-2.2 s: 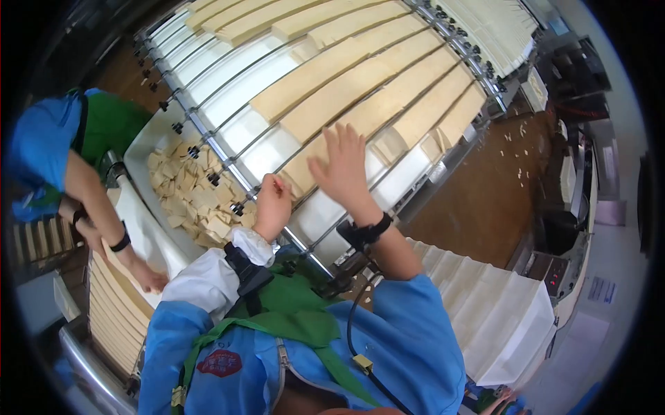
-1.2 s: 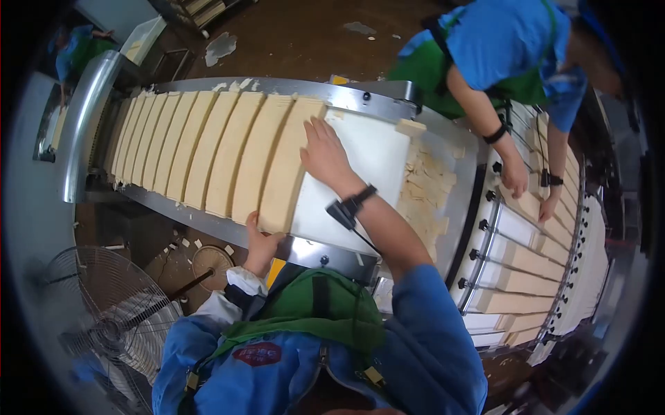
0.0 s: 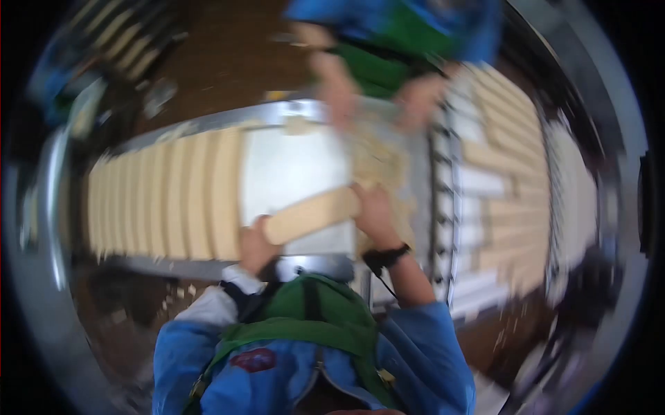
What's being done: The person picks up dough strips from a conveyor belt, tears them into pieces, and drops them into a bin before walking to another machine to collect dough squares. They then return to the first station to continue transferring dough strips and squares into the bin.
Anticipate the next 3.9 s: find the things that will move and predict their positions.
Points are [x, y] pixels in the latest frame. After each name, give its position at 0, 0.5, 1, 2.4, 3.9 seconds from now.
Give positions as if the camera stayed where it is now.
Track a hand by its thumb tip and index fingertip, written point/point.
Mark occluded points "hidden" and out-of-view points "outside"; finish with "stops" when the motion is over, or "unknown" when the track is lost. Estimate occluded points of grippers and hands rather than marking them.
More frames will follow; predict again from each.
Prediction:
long pale dough strip stack 2: [313, 214] [479, 301] [477, 290] [505, 274] [505, 274]
long pale dough strip stack 3: [201, 195] [201, 195] [201, 195] [201, 195] [294, 210]
left hand: [281, 240]/[271, 217] [452, 321]/[456, 294] [465, 304]/[467, 287] [383, 252]/[370, 232] [263, 252]/[250, 220]
right hand: [355, 203]/[352, 187] [491, 300]/[499, 284] [501, 266]/[501, 274] [460, 280]/[483, 263] [325, 212]/[330, 169]

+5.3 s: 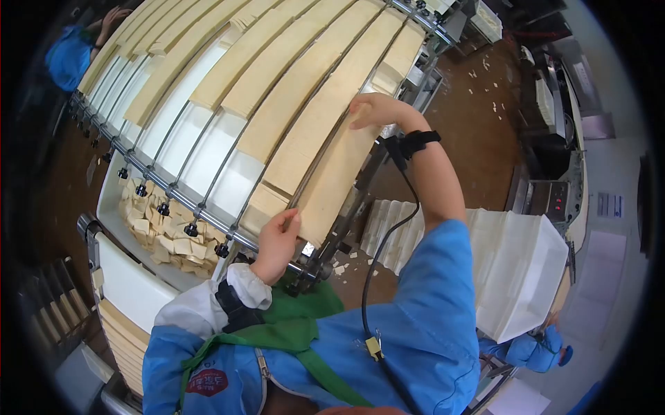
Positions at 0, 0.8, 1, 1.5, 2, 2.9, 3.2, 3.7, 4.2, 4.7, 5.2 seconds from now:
long pale dough strip stack 3: [337, 176] [348, 147] [355, 136] [358, 126] [355, 129] [341, 84] stops
long pale dough strip stack 4: [125, 327] [125, 327] [125, 327] [125, 327] [125, 327] [125, 327] [137, 308] [145, 306] [146, 288] [131, 240] [194, 99]
left hand: [301, 223]/[295, 210] [316, 210]/[308, 206] [325, 193]/[316, 191] [334, 176]/[326, 180] [339, 169]/[332, 172] [169, 319]/[157, 318] [164, 340]/[156, 343] [158, 346]/[157, 337] [159, 332]/[144, 326] [131, 284]/[115, 277] [143, 138]/[132, 133]
right hand: [352, 128]/[349, 109] [393, 72]/[392, 67] [398, 75]/[391, 68] [397, 70]/[412, 60] [360, 80]/[386, 62] [269, 178]/[247, 139] [124, 305]/[108, 296] [114, 307]/[100, 294] [109, 281]/[104, 254] [119, 214]/[104, 207] [197, 47]/[213, 43]

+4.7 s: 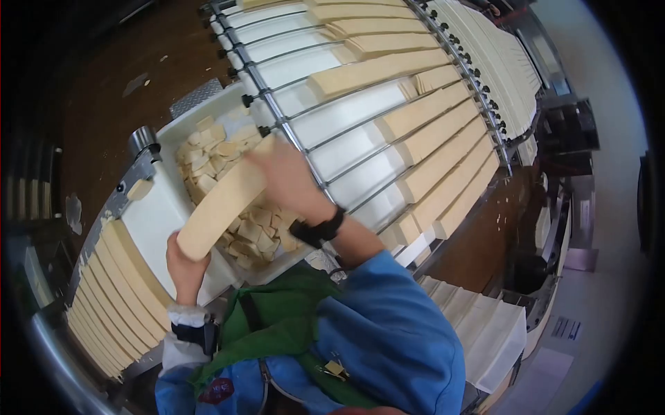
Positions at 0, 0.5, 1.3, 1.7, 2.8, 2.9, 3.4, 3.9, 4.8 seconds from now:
long pale dough strip stack 4: [224, 201] [340, 113] [373, 100] [405, 92] stops
long pale dough strip stack 5: [135, 272] [135, 272] [135, 272] [135, 272] [138, 285] [141, 284] [154, 279] [174, 248] [287, 69]
left hand: [205, 249]/[183, 231] [326, 124]/[310, 107] [343, 109]/[342, 109] [208, 250]/[192, 246] [169, 324]/[157, 325] [171, 326]/[156, 324] [175, 320]/[158, 313] [181, 288]/[160, 278] [248, 66]/[232, 61]
right hand: [263, 175]/[248, 155] [380, 79]/[385, 82] [352, 104]/[371, 84] [337, 109]/[351, 81] [111, 260]/[98, 237] [116, 265]/[103, 245] [123, 244]/[119, 219] [187, 214]/[173, 207] [327, 41]/[350, 44]

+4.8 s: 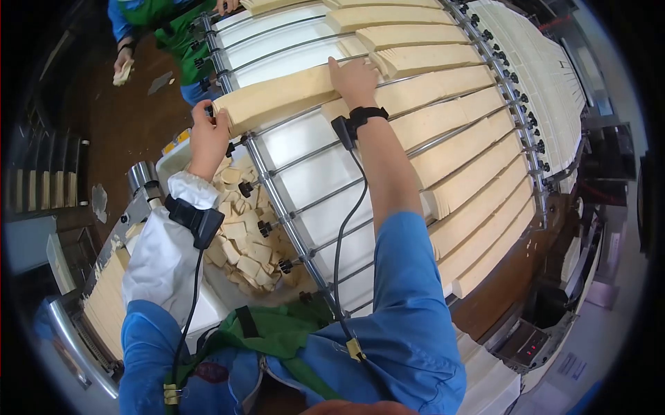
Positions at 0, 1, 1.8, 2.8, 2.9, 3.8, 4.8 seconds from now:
long pale dough strip stack 5: [283, 99] [317, 87] hidden [342, 85] [342, 85] [342, 85] hidden
long pale dough strip stack 6: [148, 293] [148, 293] [162, 289] [246, 273] [278, 252] [378, 198] [396, 191]
long pale dough strip stack 7: [133, 306] [133, 306] [133, 306] [133, 306] [133, 306] [133, 306] [159, 282]
left hand: [224, 109]/[208, 102] [182, 303]/[166, 294] [178, 343]/[167, 329] [217, 318]/[196, 299] [242, 304]/[218, 283] [312, 233]/[291, 209] [184, 343]/[167, 337]
right hand: [333, 60]/[364, 62] [226, 142]/[240, 117] [122, 275]/[115, 258] [284, 280]/[268, 256] [330, 254]/[322, 221] [318, 240]/[317, 216] [154, 298]/[140, 285]

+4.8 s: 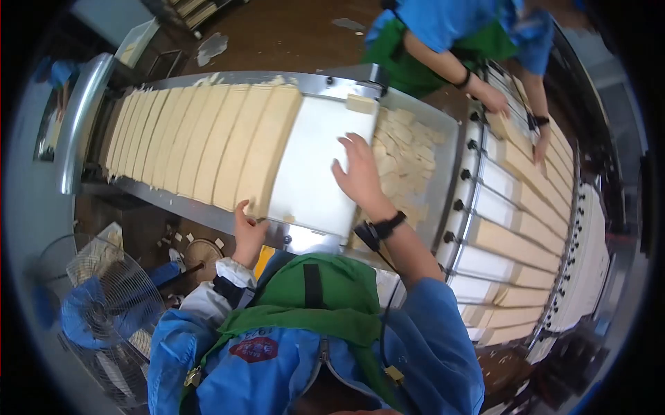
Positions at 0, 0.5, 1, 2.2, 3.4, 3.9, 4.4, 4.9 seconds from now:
long pale dough strip stack 7: [268, 151] [274, 157] [317, 168] [470, 259] [509, 273] stops
long pale dough strip stack 8: [218, 144] [218, 144] [218, 144] [218, 144] [218, 144] [264, 157] [270, 158] [320, 174]
left hand: [266, 222]/[247, 201] [258, 213]/[244, 188] [280, 215]/[268, 179] [459, 262]/[462, 239] [408, 222]/[404, 210] [255, 218]/[235, 195] [254, 213]/[241, 190] [275, 214]/[271, 178]
right hand: [337, 161]/[343, 139] [270, 111]/[282, 92] [336, 127]/[362, 117] [509, 267]/[504, 267] [487, 260]/[499, 251] [264, 121]/[269, 98] [261, 107]/[275, 90] [345, 161]/[370, 135]

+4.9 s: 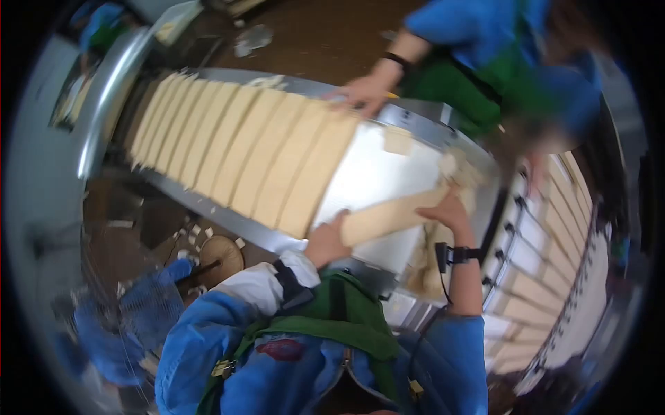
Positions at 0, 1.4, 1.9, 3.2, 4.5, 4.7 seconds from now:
long pale dough strip stack 8: [395, 215] [489, 322] [496, 325] [514, 333] stops
long pale dough strip stack 9: [290, 163] [290, 163] [290, 163] [335, 176] [382, 216] [434, 261]
left hand: [347, 249]/[345, 211] [484, 331]/[492, 316] [484, 326]/[484, 323] [326, 252]/[307, 228] [353, 241]/[357, 209] [403, 272]/[417, 246]
right hand: [422, 208]/[444, 183] [521, 324]/[522, 332] [528, 321]/[530, 332] [389, 200]/[402, 175] [434, 229]/[438, 216] [470, 295]/[486, 282]

